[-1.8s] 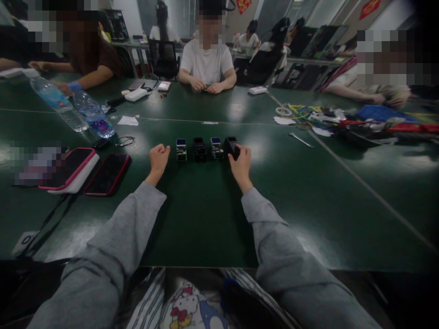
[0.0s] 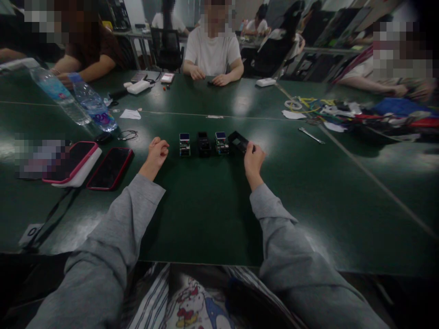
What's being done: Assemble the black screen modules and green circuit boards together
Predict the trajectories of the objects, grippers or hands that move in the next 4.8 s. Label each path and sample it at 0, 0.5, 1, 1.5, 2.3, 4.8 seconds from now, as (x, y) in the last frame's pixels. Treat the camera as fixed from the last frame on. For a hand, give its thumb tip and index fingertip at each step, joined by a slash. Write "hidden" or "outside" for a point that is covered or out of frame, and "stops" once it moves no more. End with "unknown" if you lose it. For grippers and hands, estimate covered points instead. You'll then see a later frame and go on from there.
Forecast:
black plastic case: (239, 143) (267, 145) (308, 172) (386, 223) (386, 223) hidden
left hand: (169, 146)/(155, 147) (170, 146)/(156, 146) (170, 146)/(157, 146) (170, 146)/(157, 147) (171, 147)/(158, 147) (175, 148)/(164, 148)
right hand: (251, 141)/(248, 144) (268, 151)/(281, 144) unknown

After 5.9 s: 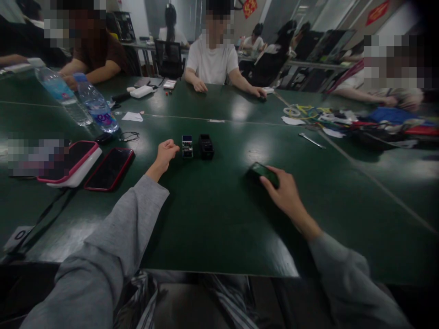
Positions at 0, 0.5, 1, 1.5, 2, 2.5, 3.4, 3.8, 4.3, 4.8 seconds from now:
black plastic case: (263, 178) (197, 176) stops
green circuit board with screen: (265, 173) (196, 172) stops
black plastic case: (206, 146) (206, 146) (207, 147) (215, 152) (220, 151) (229, 151) stops
green circuit board with screen: (187, 146) (187, 146) (187, 146) (187, 146) (187, 146) (187, 146) (195, 148) (198, 151) (206, 155) (204, 154)
left hand: (179, 150)/(168, 149) (179, 151)/(168, 149) (179, 150)/(168, 149) (181, 150)/(170, 150) (181, 150)/(169, 150) (182, 146)/(177, 139) (188, 150)/(185, 144) (185, 150)/(186, 140) (194, 152)/(193, 144) (196, 156)/(196, 147)
right hand: (263, 179)/(265, 168) (222, 156)/(217, 146) (213, 162)/(210, 153) (220, 158)/(218, 151) (222, 153)/(226, 148) (237, 148)/(239, 148) (231, 156)/(236, 147) (231, 156)/(235, 146) (228, 156)/(237, 145) (227, 156)/(236, 146)

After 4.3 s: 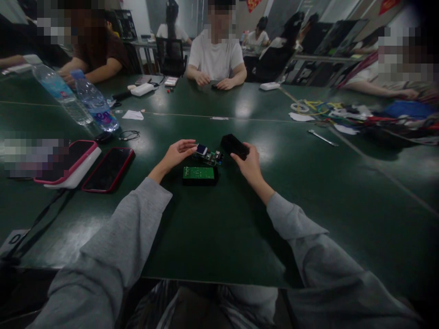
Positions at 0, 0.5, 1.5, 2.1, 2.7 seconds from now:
black plastic case: (235, 147) (233, 148) (414, 228) stops
left hand: (196, 150)/(195, 142) (199, 156)/(199, 145) (198, 154)/(198, 147) (200, 152)/(197, 155) (199, 151)/(195, 158)
right hand: (232, 155)/(242, 143) (231, 154)/(240, 144) (315, 186)/(341, 163) (213, 163)/(211, 151) (212, 164)/(212, 156)

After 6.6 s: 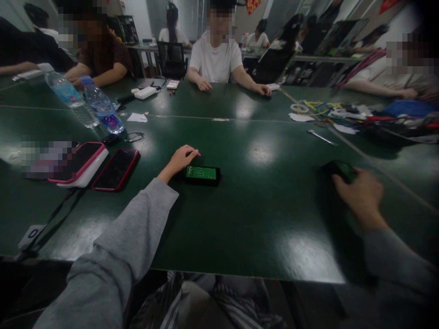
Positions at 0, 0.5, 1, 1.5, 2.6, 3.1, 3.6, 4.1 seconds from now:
black plastic case: (342, 175) (211, 150) stops
green circuit board with screen: (344, 170) (210, 150) (210, 152) (207, 153) stops
left hand: (197, 151)/(199, 155) (197, 148)/(197, 144) stops
right hand: (318, 165)/(337, 163) (211, 158)/(215, 142) (213, 160)/(214, 148) (210, 160)/(212, 147) (217, 151)/(211, 148) stops

